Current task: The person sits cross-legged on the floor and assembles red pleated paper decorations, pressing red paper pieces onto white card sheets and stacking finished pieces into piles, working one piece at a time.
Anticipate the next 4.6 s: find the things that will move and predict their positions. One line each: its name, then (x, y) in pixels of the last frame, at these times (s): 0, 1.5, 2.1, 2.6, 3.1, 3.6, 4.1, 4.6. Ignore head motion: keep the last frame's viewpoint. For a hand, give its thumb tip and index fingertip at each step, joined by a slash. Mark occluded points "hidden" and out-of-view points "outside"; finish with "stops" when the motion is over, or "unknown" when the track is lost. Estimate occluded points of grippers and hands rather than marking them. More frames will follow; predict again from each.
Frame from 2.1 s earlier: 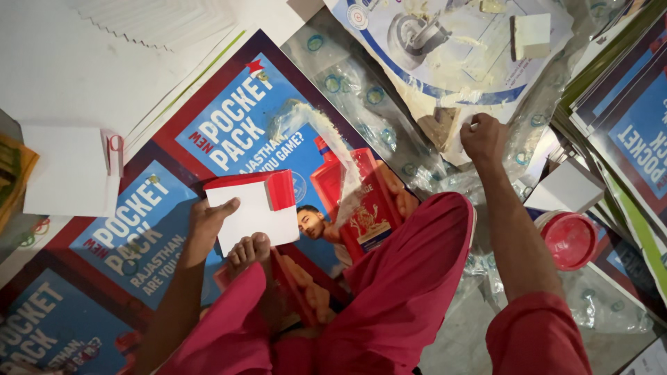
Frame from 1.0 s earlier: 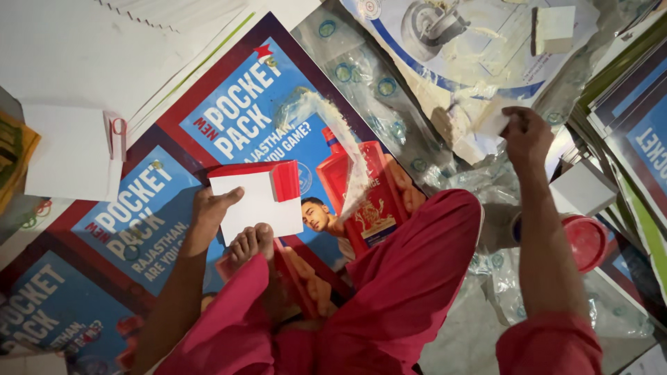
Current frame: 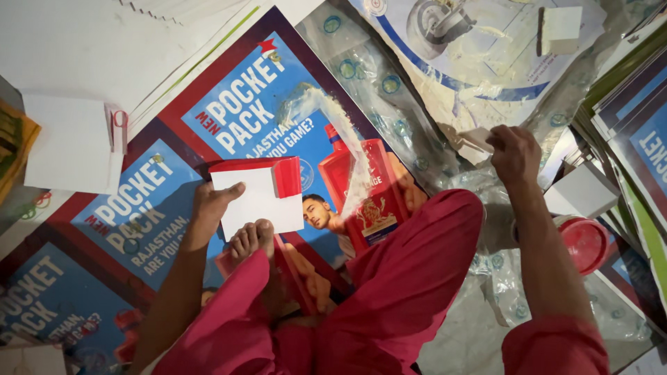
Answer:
stack of white paper sheets with red flaps: (260, 197) (258, 198) (253, 196) (271, 213) (265, 207) (265, 209) (278, 208) (277, 201)
small glue spreader card: (476, 146) (503, 138) (490, 147) stops
left hand: (245, 183)/(244, 181) (243, 185)/(241, 188) (237, 186)/(232, 193) (242, 202)/(231, 205) (233, 193)/(238, 181) (232, 192)/(238, 181) (254, 197)/(241, 172) (255, 201)/(242, 172)
right hand: (493, 138)/(492, 136) (517, 141)/(517, 135) (342, 197)/(346, 177) (268, 195)/(280, 184) (270, 194)/(284, 164) (263, 200)/(283, 175) (266, 201)/(285, 162) (282, 206)/(298, 167)

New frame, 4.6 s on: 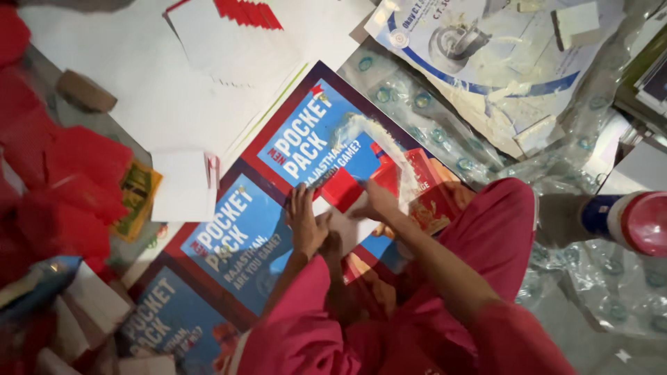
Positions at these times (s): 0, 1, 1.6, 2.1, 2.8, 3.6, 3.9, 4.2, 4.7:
left hand: (325, 214)/(312, 188) (343, 190)/(329, 172) (346, 194)/(340, 175) (351, 205)/(349, 180) (323, 205)/(312, 190) (312, 203)/(308, 193) stops
right hand: (348, 215)/(358, 180) (351, 240)/(350, 241) (370, 239)/(371, 230) (374, 209)/(380, 213) (362, 223)/(363, 221) (368, 224)/(374, 220) (358, 228)/(362, 239) (359, 228)/(357, 228) (362, 240)/(371, 224)

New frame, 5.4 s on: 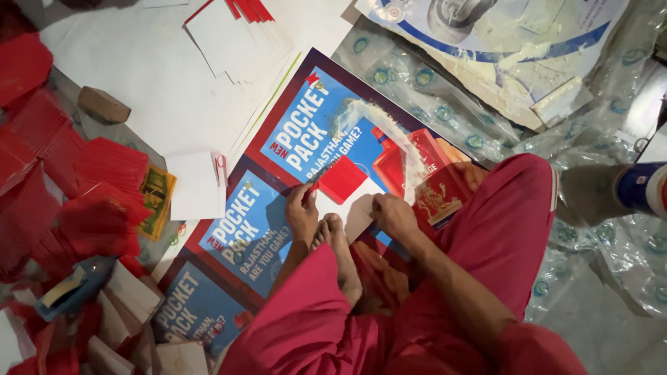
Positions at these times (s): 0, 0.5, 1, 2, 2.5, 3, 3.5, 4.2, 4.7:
stack of white paper sheets with red flaps: (344, 199) (345, 199) (346, 199) (340, 197) (336, 214) (335, 190) (338, 204) (353, 210) (352, 202)
left hand: (314, 192)/(310, 187) (313, 193)/(309, 187) (339, 194)/(314, 172) (333, 206)/(318, 183) (332, 223)/(322, 204) (326, 204)/(315, 183) (332, 226)/(313, 197) (341, 229)/(326, 202) (342, 223)/(323, 192)
right hand: (373, 215)/(377, 208) (362, 217)/(370, 220) (378, 203)/(381, 203) (372, 196)/(376, 180) (365, 202)/(364, 188) (374, 195)/(374, 175) (390, 215)/(418, 171) (409, 202)/(407, 199) (404, 199)/(400, 166)

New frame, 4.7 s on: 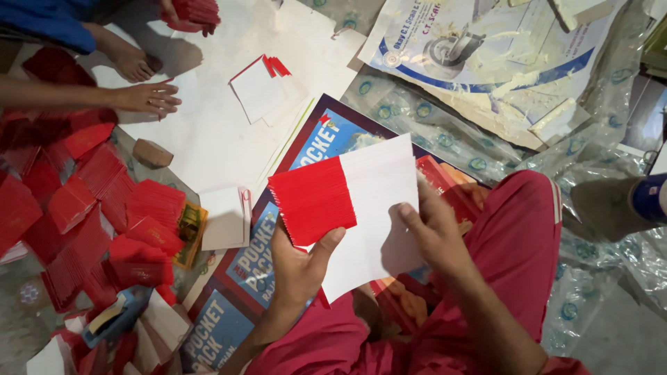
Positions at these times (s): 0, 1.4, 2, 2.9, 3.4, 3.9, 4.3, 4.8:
stack of white paper sheets with red flaps: (351, 213) (350, 208) (345, 213) (361, 226) (365, 221) stops
left hand: (341, 230)/(325, 205) (342, 225)/(327, 203) (336, 231)/(325, 210) (332, 226)/(321, 226) (347, 235)/(332, 206) (359, 223)/(343, 197) (358, 225)/(344, 198) (368, 228)/(343, 200)
right hand: (398, 208)/(395, 180) (410, 209)/(428, 184) (405, 207)/(399, 179) (368, 207)/(373, 199) (368, 208)/(386, 196) (365, 215)/(373, 191) (369, 214)/(383, 191) (385, 212)/(393, 206)

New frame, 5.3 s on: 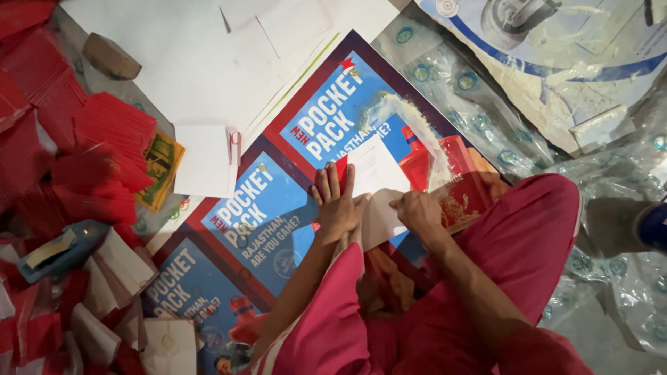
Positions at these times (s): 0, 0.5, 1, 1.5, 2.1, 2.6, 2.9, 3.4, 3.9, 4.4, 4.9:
right hand: (393, 202)/(402, 206) (392, 200)/(403, 201) (377, 190)/(388, 171) (401, 168)/(396, 177) (398, 179)/(410, 181) (397, 182)/(400, 178) (388, 172)/(382, 176) (391, 158)/(396, 150) (374, 190)/(385, 173) (393, 183)/(400, 168) (377, 211)/(389, 208)

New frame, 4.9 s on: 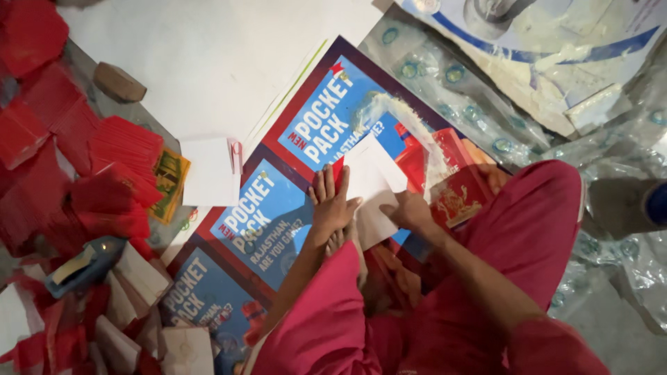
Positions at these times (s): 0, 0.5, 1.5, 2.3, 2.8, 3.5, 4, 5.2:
left hand: (361, 201)/(345, 168) (359, 201)/(344, 168) (364, 199)/(344, 167) (363, 201)/(344, 168) (362, 201)/(344, 168) (357, 203)/(343, 170) (349, 190)/(342, 175) (365, 189)/(354, 160)
right hand: (379, 208)/(391, 205) (394, 203)/(402, 195) (388, 219)/(396, 223) (389, 189)/(399, 184) (384, 204)/(400, 201) (370, 206)/(375, 201) (369, 208)/(374, 201) (385, 187)/(385, 183)

